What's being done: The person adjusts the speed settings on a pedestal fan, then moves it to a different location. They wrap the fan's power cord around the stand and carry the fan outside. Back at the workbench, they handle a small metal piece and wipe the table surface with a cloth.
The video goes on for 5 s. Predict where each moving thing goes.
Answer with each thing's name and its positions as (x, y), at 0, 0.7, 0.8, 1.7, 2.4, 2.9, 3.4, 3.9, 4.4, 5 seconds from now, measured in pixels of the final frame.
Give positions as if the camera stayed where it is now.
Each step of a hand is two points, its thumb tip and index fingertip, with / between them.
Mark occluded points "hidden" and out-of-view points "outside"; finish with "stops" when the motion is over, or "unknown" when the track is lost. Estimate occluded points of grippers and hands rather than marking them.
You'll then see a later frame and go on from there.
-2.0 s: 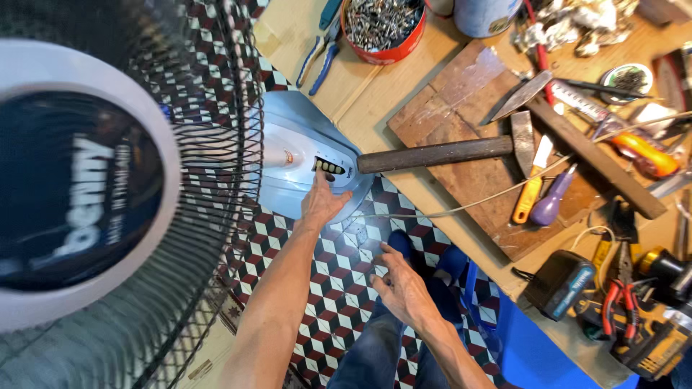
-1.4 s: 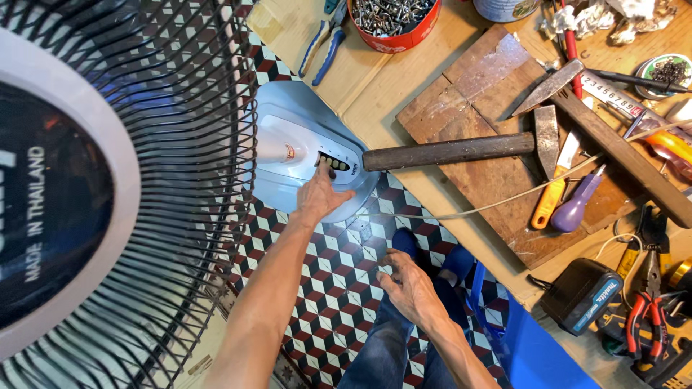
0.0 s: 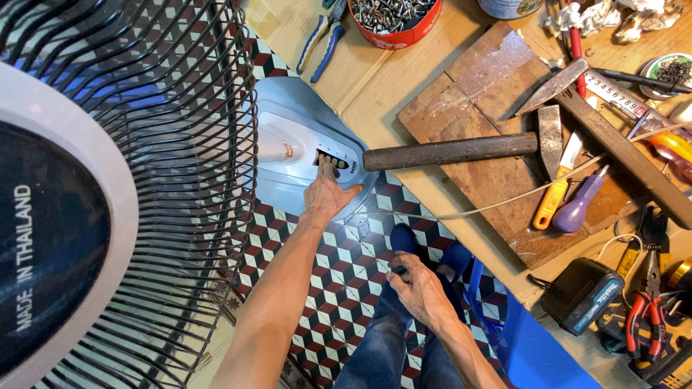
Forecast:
left hand: (361, 190)/(336, 175) (364, 197)/(340, 173) (364, 196)/(342, 177) (368, 196)/(338, 169) (369, 203)/(344, 173) (369, 201)/(347, 180) (363, 191)/(337, 179) (360, 191)/(329, 170) stops
right hand: (389, 276)/(392, 265) (391, 278)/(394, 267) (392, 278)/(394, 268) (394, 280)/(398, 268) (369, 279)/(374, 228) (342, 266)/(342, 212) (342, 259)/(351, 205) (346, 263)/(352, 212) (348, 259)/(356, 211) (351, 261)/(358, 213)

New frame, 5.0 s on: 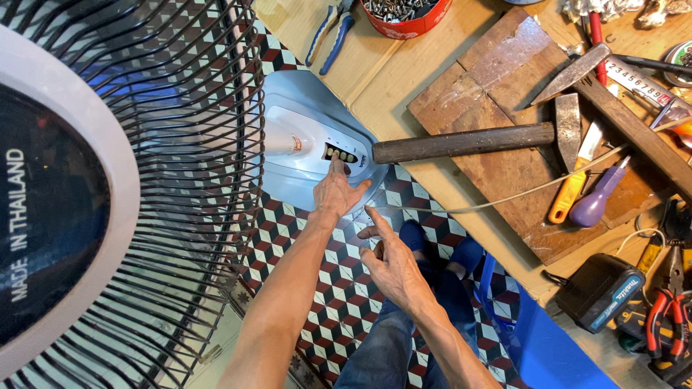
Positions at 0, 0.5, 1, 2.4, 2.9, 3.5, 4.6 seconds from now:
left hand: (368, 183)/(345, 169) (371, 189)/(344, 164) (376, 185)/(350, 165) (394, 204)/(379, 186) (389, 182)/(370, 166) (395, 250)/(386, 233) outside
right hand: (363, 254)/(370, 206) (361, 254)/(370, 207) (364, 254)/(372, 209) (403, 283)/(403, 262) (414, 274)/(414, 257) (412, 265)/(417, 230) (295, 345)/(307, 266)

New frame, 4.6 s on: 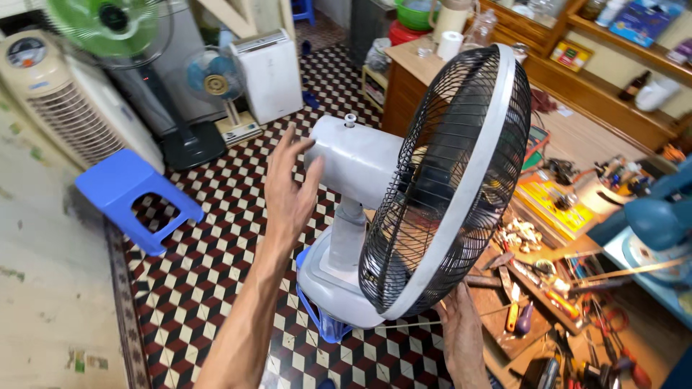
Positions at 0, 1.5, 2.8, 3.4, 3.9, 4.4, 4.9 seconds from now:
left hand: (320, 161)/(310, 140) (344, 118)/(326, 99) (375, 313)/(363, 298) (370, 296)/(360, 283) (377, 313)/(365, 294) (368, 378)/(356, 364) (379, 381)/(378, 366)
right hand: (465, 288)/(448, 274) (395, 313)/(391, 307) (434, 347)/(422, 346) (434, 343)/(422, 348) (447, 343)/(433, 344) (473, 341)/(460, 339) (477, 339)/(462, 338)

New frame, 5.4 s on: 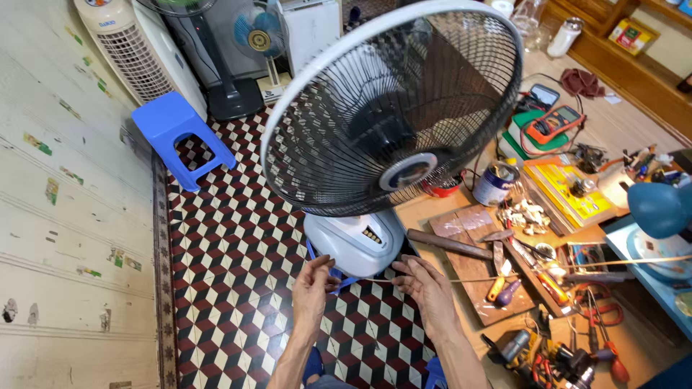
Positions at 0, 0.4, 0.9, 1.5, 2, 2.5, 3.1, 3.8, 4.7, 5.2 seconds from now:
left hand: (323, 265)/(329, 257) (283, 245)/(290, 239) (289, 266)/(296, 260) (295, 279)/(300, 275) (297, 277)/(302, 273) (296, 276)/(303, 272) (301, 252)/(308, 247) (265, 213)/(281, 216) (266, 207)/(282, 209) (228, 147)/(244, 152)
right hand: (414, 263)/(404, 258) (382, 252)/(373, 250) (378, 259)/(369, 258) (409, 255)/(377, 254) (405, 251)/(376, 253) (404, 246)/(375, 247) (395, 236)/(369, 239) (303, 238)/(301, 237) (305, 240)/(308, 236) (282, 206)/(293, 207)

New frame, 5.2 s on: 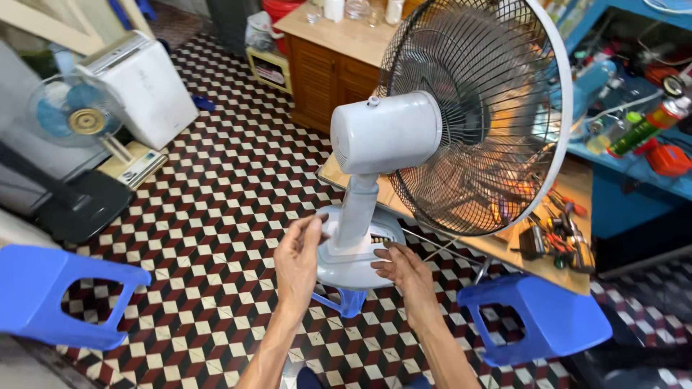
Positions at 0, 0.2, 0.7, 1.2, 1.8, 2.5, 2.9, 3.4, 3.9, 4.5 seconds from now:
white pedestal fan with black grille: (416, 146) (416, 146) (416, 146) (416, 146) (416, 146) (416, 146) (416, 146) (416, 146) (416, 146) (394, 154)
left hand: (316, 225)/(325, 221) (292, 205)/(304, 199) (312, 186)/(314, 170) (298, 157)/(320, 153) (302, 162)/(319, 159) (342, 186)/(355, 163) (335, 186)/(352, 168) (338, 188)/(353, 169) (309, 142)/(336, 133) (322, 149)/(347, 102)
right hand: (394, 250)/(387, 244) (387, 248)/(381, 241) (406, 225)/(402, 215) (410, 187)/(417, 179) (369, 169)/(386, 166) (366, 155)/(386, 154) (373, 155)/(393, 155) (375, 149)/(392, 148) (388, 120)/(396, 121) (362, 107)/(386, 107)

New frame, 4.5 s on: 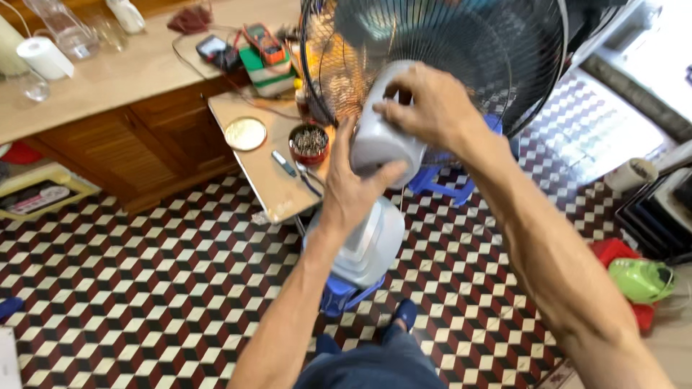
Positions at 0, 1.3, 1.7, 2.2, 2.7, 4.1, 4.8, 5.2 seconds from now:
white pedestal fan with black grille: (400, 130) (408, 143) (412, 150) (404, 148) (409, 140) (372, 130) stops
left hand: (405, 173)/(350, 119) (326, 148)/(331, 131) (391, 211)/(373, 191) (393, 207)/(373, 205) (411, 184)/(384, 175) (444, 86)/(433, 86) (418, 61)/(410, 53) (410, 114)/(408, 119)
right hand: (378, 110)/(389, 93) (459, 90)/(454, 90) (450, 249)/(450, 242) (472, 250)/(466, 244) (542, 216)/(531, 216) (473, 56)/(464, 63) outside (434, 35)/(431, 33)

